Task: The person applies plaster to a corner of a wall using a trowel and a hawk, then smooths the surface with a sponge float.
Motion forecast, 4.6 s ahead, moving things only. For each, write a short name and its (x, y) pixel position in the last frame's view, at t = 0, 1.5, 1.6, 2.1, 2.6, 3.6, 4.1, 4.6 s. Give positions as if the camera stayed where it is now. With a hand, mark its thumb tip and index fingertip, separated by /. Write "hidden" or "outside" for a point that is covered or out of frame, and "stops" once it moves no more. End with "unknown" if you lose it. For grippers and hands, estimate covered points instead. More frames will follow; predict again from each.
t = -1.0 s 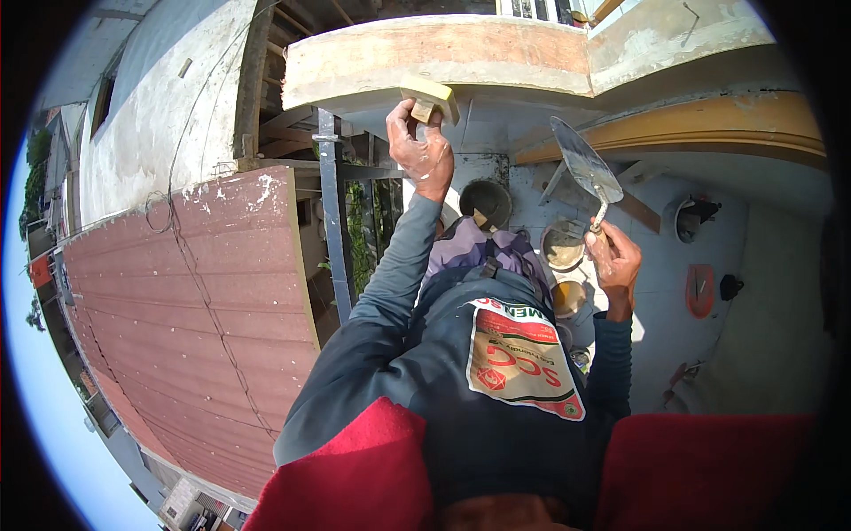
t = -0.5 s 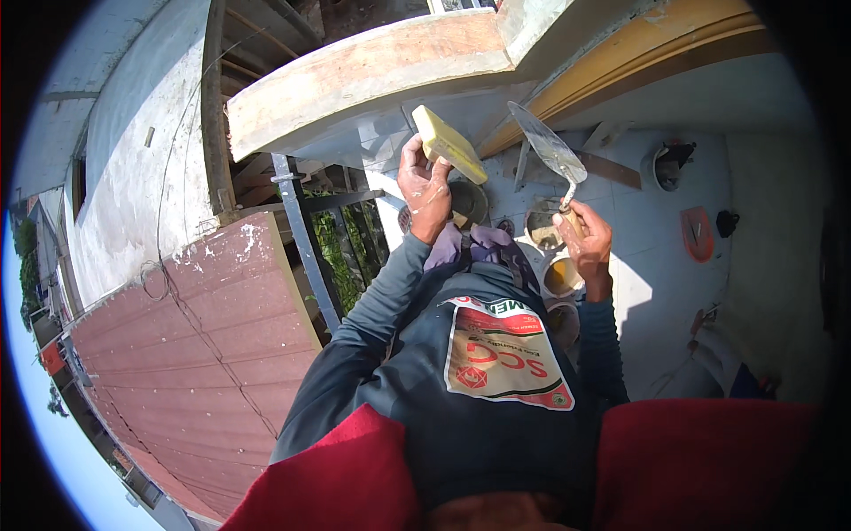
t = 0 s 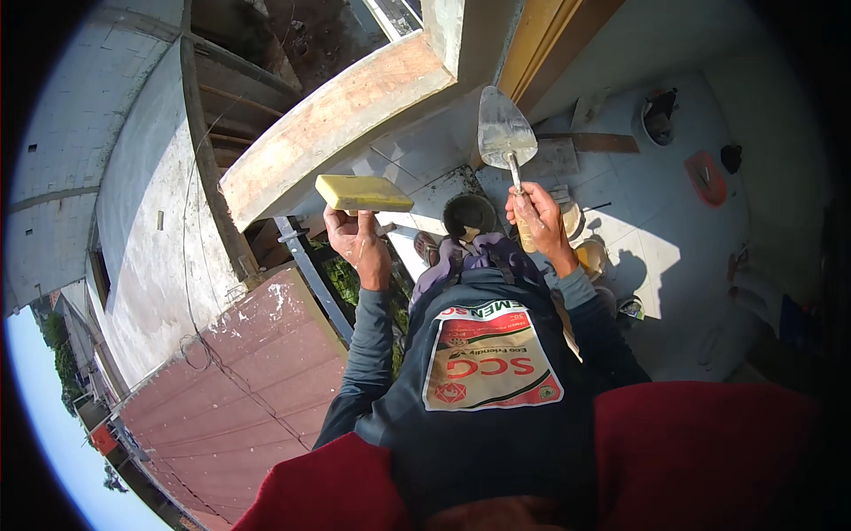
yellow plastering float: (364, 194) (328, 233) (329, 231) (323, 243) (329, 220) (291, 191) (296, 142) (404, 135)
metal trowel with wooden handle: (509, 143) (465, 137) (456, 131) (438, 117) (432, 122) (430, 112) (404, 65) (510, 180)
left hand: (368, 202)/(346, 193) (329, 246)/(309, 228) (330, 245)/(311, 223) (323, 256)/(304, 234) (328, 232)/(309, 207) (292, 204)/(275, 184) (298, 160)/(286, 137) (396, 148)/(399, 114)
right hand: (517, 199)/(512, 190) (462, 174)/(452, 168) (457, 170)/(442, 167) (443, 142)/(424, 142) (436, 147)/(418, 154) (438, 123)/(422, 133) (421, 109)/(384, 125) (499, 254)/(505, 249)

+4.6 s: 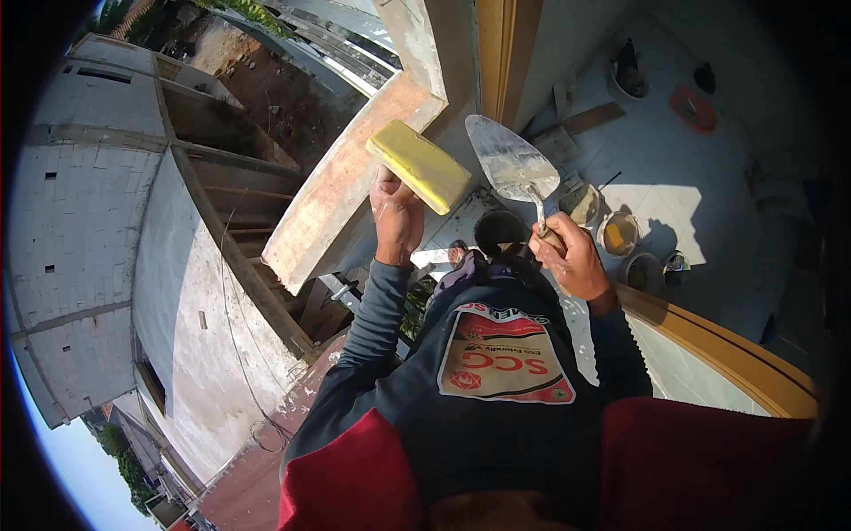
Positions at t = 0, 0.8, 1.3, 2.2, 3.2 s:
yellow plastering float: (418, 166) (467, 200) (469, 172) (469, 180) (361, 212)
metal trowel with wooden handle: (521, 173) (507, 184) (560, 149) (548, 182) (457, 163)
left hand: (414, 179)/(407, 150) (446, 190)/(469, 181) (457, 171)/(481, 161) (445, 181)/(460, 166) (332, 212)/(350, 197)
right hand: (536, 240)/(540, 235) (557, 216)/(547, 240) (554, 217)/(560, 202) (584, 227)/(588, 214) (475, 179)/(455, 191)

